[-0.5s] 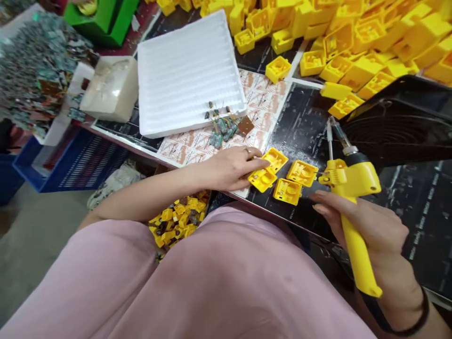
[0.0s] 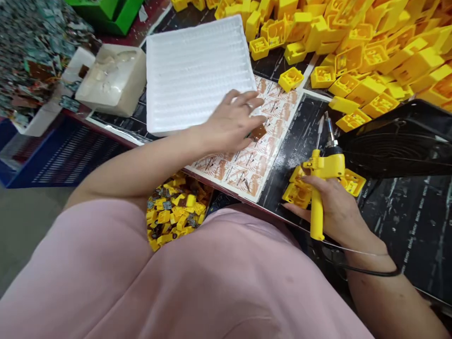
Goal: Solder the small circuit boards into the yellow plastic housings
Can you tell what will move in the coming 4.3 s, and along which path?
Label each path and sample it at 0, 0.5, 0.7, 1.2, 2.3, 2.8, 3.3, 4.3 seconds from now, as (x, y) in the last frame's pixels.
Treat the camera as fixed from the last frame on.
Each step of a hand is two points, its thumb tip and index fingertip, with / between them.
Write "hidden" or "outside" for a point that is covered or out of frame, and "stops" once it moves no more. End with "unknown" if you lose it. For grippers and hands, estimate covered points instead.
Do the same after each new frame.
yellow soldering gun: (326, 168) (337, 165) (343, 165) (348, 161) hidden (351, 203) (352, 205) (352, 209)
yellow plastic housing: (297, 195) (287, 189) stops
small green circuit board: hidden (262, 72) (277, 178) (295, 186) hidden hidden hidden (276, 162)
left hand: (250, 135)/(257, 121) (242, 64)/(263, 100) (284, 169)/(270, 171) (274, 174)/(285, 160) (285, 160)/(283, 161) (288, 160)/(282, 160) (288, 161)/(281, 160) (284, 168)/(277, 169)
right hand: (286, 203)/(299, 177) (306, 184)/(321, 171) (289, 190)/(306, 174) (295, 188)/(328, 175) unknown

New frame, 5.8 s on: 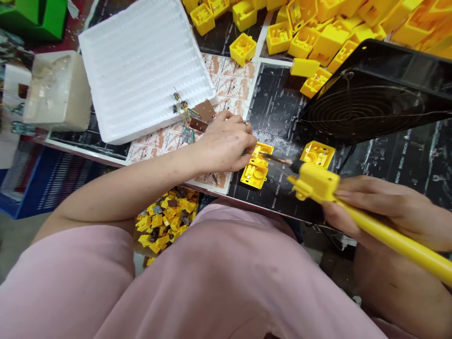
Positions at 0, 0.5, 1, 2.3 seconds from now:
yellow soldering gun: (316, 184) (315, 175) (314, 167) hidden
left hand: (248, 153)/(244, 155) (248, 150)/(253, 140) (183, 107)/(183, 104) outside

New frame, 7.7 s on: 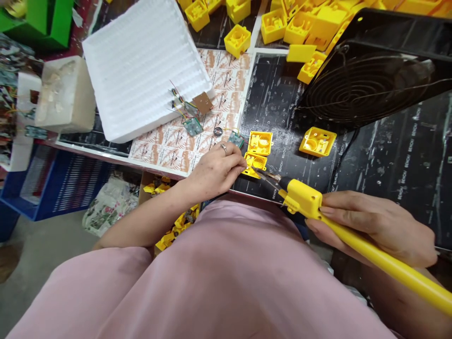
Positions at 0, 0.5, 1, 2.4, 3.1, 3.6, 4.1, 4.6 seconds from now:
yellow soldering gun: (304, 200) (332, 199) (398, 159) (386, 159) hidden hidden (299, 145) (295, 140)
yellow plastic housing: (318, 142) (318, 142) (318, 142) (318, 165) hidden hidden (278, 165) (270, 173)
yellow plastic housing: hidden hidden hidden hidden hidden hidden (231, 139) (226, 155)
yellow plastic housing: hidden hidden hidden hidden hidden hidden (232, 111) (249, 132)
left hand: (243, 164)/(245, 167) (244, 165)/(245, 167) (245, 165)/(244, 166) (289, 39)/(306, 15) (284, 44)/(283, 38) (237, 116)/(253, 96) (232, 153)/(239, 124) (225, 158)/(237, 138)
right hand: (314, 221)/(317, 217) (322, 223)/(330, 223) (325, 182)/(324, 169) (296, 176)/(325, 161) unknown

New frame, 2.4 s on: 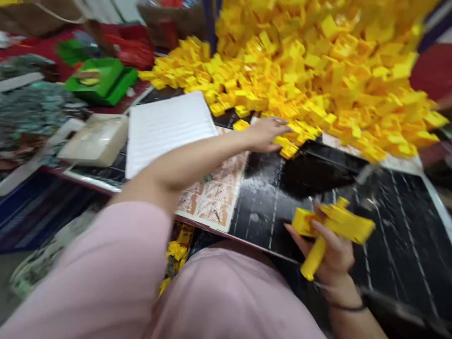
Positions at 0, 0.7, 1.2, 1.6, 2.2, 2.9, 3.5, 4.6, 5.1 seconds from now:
yellow soldering gun: (343, 224) hidden hidden (290, 205) (287, 201) (290, 195) (289, 170) (281, 201) (315, 224)
yellow plastic housing: (304, 222) hidden hidden (275, 218) (268, 225) (258, 224) stops
yellow plastic housing: hidden hidden hidden (239, 192) (234, 204) (239, 219) stops
yellow plastic housing: hidden hidden hidden (242, 173) (254, 189) (254, 189) (266, 194) (257, 204) (259, 205)
yellow plastic housing: hidden hidden hidden (253, 154) (253, 154) (253, 154) (244, 179) (244, 201) (244, 201)
small green circuit board: hidden hidden hidden (205, 170) (205, 170) (205, 170) hidden (187, 142) (202, 178)
left hand: (279, 144)/(287, 134) (275, 141)/(274, 135) (244, 176)/(256, 164) (238, 203)/(246, 181) (234, 208)/(243, 192) (239, 212)/(236, 189) (247, 181)/(238, 174) (190, 121)/(200, 130) (229, 204)/(231, 208)

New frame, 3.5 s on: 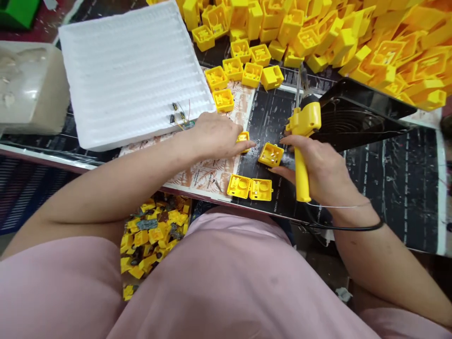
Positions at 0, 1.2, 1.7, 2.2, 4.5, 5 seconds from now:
yellow soldering gun: (304, 121) (293, 162) (340, 186) (306, 212) (308, 209) (311, 194)
yellow plastic housing: (271, 155) (263, 168) stops
yellow plastic housing: (243, 139) (244, 165) stops
small green circuit board: hidden (154, 83) (188, 141) (214, 185) hidden (212, 186)
small green circuit board: (199, 134) (199, 134) (199, 134) (199, 134) (199, 134) (193, 120)
left hand: (246, 142)/(233, 134) (148, 34)/(171, 63) (226, 171)/(229, 175) (225, 183)/(224, 187) (231, 174)/(225, 180) (210, 147)/(217, 141)
right hand: (270, 165)/(276, 143) (263, 191)/(269, 174) (336, 206)/(368, 166) (304, 229)/(318, 201) (301, 220)/(315, 225) unknown

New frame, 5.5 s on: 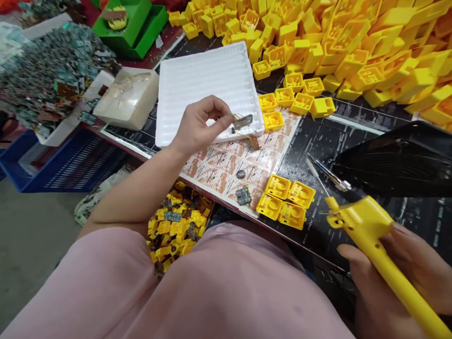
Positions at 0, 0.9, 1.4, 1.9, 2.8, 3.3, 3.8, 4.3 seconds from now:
yellow soldering gun: (364, 222) (375, 207) (373, 217) (354, 218) (326, 219) (332, 223) (350, 220) (325, 218)
small green circuit board: (242, 121) (309, 213) hidden hidden hidden hidden hidden hidden
left hand: (236, 118)/(229, 119) (299, 207)/(308, 196) (272, 184)/(273, 184) (264, 181)/(262, 182) (265, 183)/(261, 185) stops
right hand: (329, 234)/(370, 220) (299, 217)/(336, 217) (332, 240)/(352, 224) unknown

